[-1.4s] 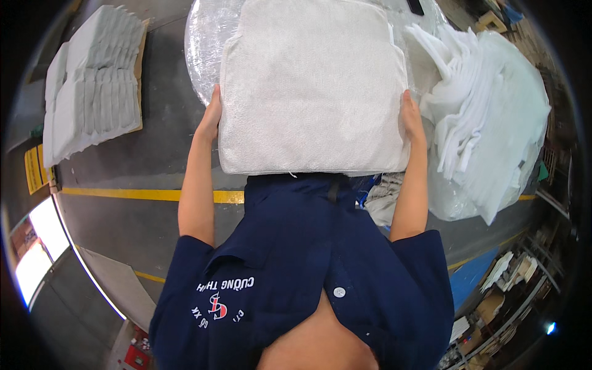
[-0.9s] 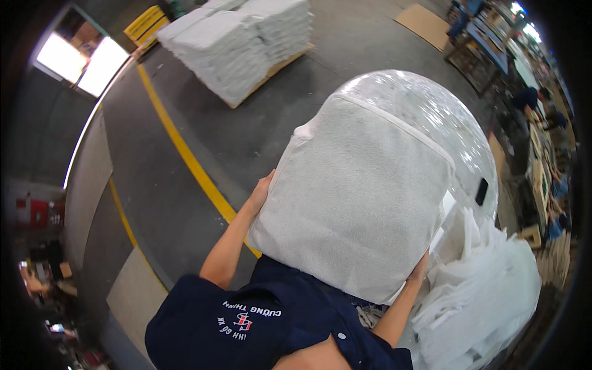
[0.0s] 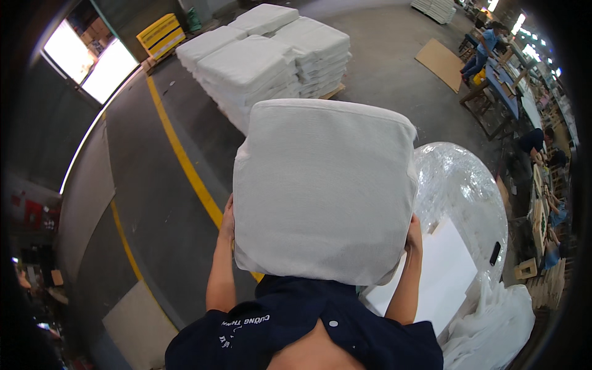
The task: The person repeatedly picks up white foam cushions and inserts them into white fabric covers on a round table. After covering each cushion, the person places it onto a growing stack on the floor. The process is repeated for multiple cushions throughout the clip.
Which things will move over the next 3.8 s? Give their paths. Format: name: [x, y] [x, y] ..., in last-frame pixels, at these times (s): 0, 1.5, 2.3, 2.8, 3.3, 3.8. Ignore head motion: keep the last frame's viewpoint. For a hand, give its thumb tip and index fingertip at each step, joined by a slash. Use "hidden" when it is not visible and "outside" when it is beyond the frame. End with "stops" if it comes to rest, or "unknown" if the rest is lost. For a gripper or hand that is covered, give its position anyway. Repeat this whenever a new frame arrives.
cushion in off-white fabric cover: [324, 190] [362, 26] [310, 56] stops
left hand: [236, 195]/[245, 190] [330, 19]/[334, 25] [328, 53]/[332, 57] [326, 55]/[329, 59] [313, 57]/[315, 67] [310, 53]/[310, 67]
right hand: [399, 213]/[397, 206] [396, 1]/[395, 6] [278, 24]/[282, 27] [278, 27]/[281, 28] [293, 19]/[289, 15] [301, 21]/[298, 17]

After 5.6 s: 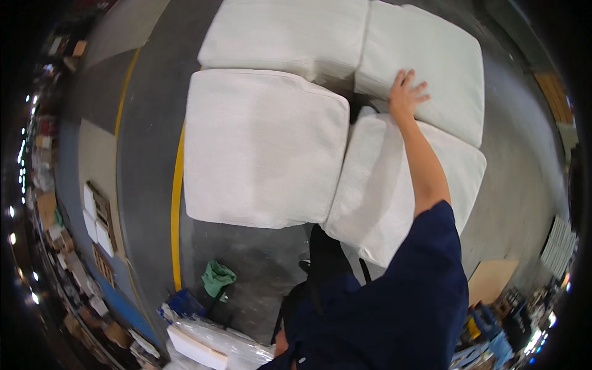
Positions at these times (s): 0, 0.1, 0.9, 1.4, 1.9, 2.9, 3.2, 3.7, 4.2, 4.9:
white batting sheet: hidden hidden hidden hidden outside [180, 369] [182, 369] [131, 367] [130, 353] [134, 330]
left hand: [280, 320]/[282, 318] [276, 318]/[279, 315] [232, 301]/[234, 298] [169, 293]/[171, 290] [152, 317]/[152, 314] [157, 357]/[157, 360] [167, 355]/[173, 360] [172, 362]/[177, 365] [131, 336]/[136, 342] [146, 325]/[149, 325]
right hand: [404, 92]/[407, 72] [404, 92]/[405, 73] [177, 238]/[175, 239] [160, 226]/[161, 222] [141, 317]/[142, 317] [165, 360]/[168, 359] [167, 360]/[169, 361] [121, 365]/[119, 363] [133, 354]/[134, 356] [132, 338]/[134, 342]

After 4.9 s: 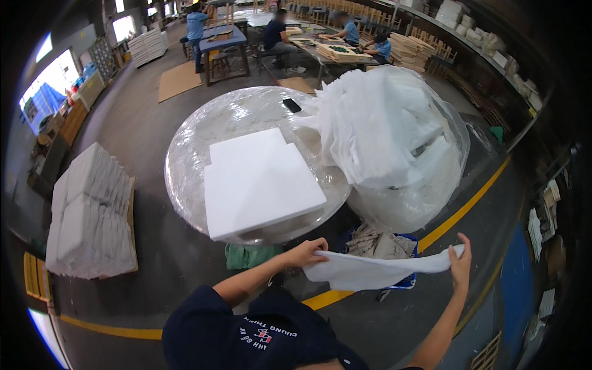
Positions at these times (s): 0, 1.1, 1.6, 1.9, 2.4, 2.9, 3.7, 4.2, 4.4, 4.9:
white batting sheet: [379, 270] [269, 189] [250, 177] [256, 183] [256, 180] [256, 183] [258, 190] [258, 191] [255, 184] [255, 180]
left hand: [328, 258]/[323, 254] [191, 163]/[191, 164] [196, 150]/[196, 154] [202, 148]/[199, 151] [189, 172]/[199, 177] [213, 226]/[210, 232] [224, 248]/[222, 250] [213, 253]/[210, 251] [195, 204]/[195, 209] [197, 153]/[200, 159]
right hand: [451, 248]/[458, 234] [332, 114]/[339, 116] [299, 130]/[298, 129] [290, 132]/[295, 130] [308, 141]/[307, 146] [328, 197]/[330, 197] [333, 216]/[333, 213] [340, 221]/[340, 213] [330, 172]/[331, 167] [288, 125]/[291, 127]

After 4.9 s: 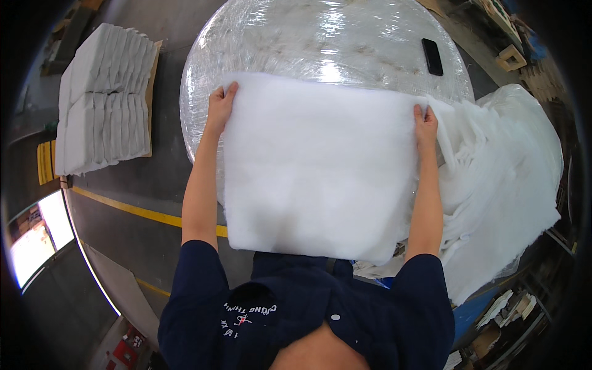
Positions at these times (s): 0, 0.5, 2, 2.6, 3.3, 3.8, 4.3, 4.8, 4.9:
white batting sheet: [321, 166] [321, 165] [318, 167] [323, 168] [325, 167] [319, 167] [324, 172] [322, 208] [318, 211]
left hand: [238, 83]/[242, 90] [255, 81]/[254, 88] [267, 84]/[249, 92] [335, 96]/[328, 83] [282, 99]/[259, 104] [264, 99]/[245, 110] [284, 84]/[264, 91] [250, 182]/[229, 164] [242, 200]/[222, 185]
right hand: [415, 103]/[415, 101] [407, 104]/[413, 105] [381, 92]/[385, 95] [342, 95]/[347, 89] [385, 112]/[403, 120] [390, 109]/[398, 120] [391, 102]/[403, 110] [403, 199]/[418, 190] [399, 214]/[409, 205]

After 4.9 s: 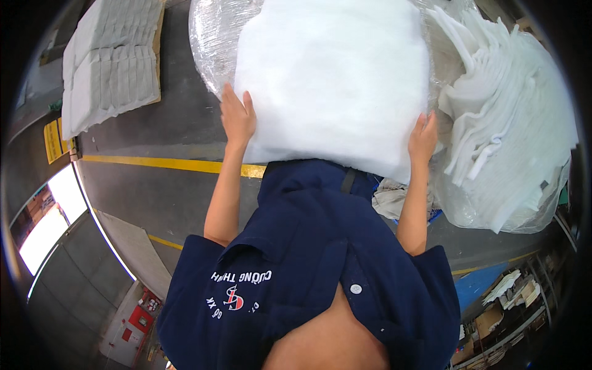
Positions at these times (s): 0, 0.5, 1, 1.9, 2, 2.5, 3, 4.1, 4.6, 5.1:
white batting sheet: [333, 79] [335, 96] [335, 96] [334, 72] [334, 68] [337, 65] [338, 67] [341, 71] [349, 81] [349, 81]
empty off-white fabric cover: [390, 201] [390, 201] [390, 201] [390, 201] [390, 201] [390, 201] [390, 201] [390, 201] [390, 201] [426, 229]
left hand: [251, 92]/[230, 80] [303, 170]/[305, 170] [322, 171]/[317, 166] [252, 142]/[259, 143] [250, 123]/[264, 126] [265, 84]/[255, 87] [283, 4]/[272, 26] [334, 13]/outside [376, 32]/[377, 9] [404, 88]/[404, 60]
right hand: [423, 114]/[432, 111] [365, 183]/[360, 182] [357, 174]/[361, 171] [399, 162]/[387, 164] [406, 148]/[391, 148] [412, 106]/[424, 110] [398, 23]/[411, 43] [417, 135]/[426, 129] [347, 225]/[348, 225] [394, 194]/[396, 200]

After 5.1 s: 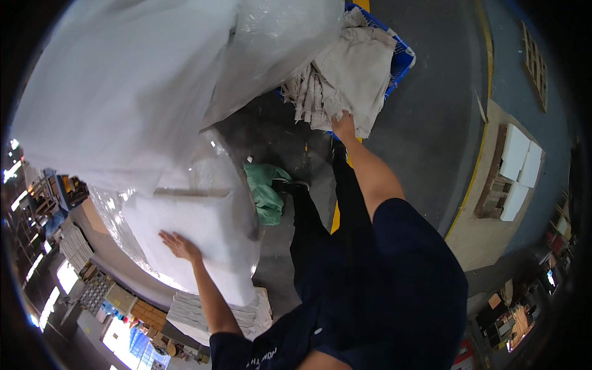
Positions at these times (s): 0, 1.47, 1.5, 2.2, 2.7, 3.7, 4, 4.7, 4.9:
empty off-white fabric cover: [356, 74] outside outside outside [415, 259] [387, 303] [375, 316] [358, 327] [360, 327]
left hand: [170, 229]/[156, 227] [363, 230]/[376, 225] [368, 233]/[380, 232] [454, 211]/[458, 210] [322, 220]/[324, 213] [291, 236]/[303, 223] [286, 266]/[300, 256] [268, 313]/[277, 308] [267, 315]/[276, 311]

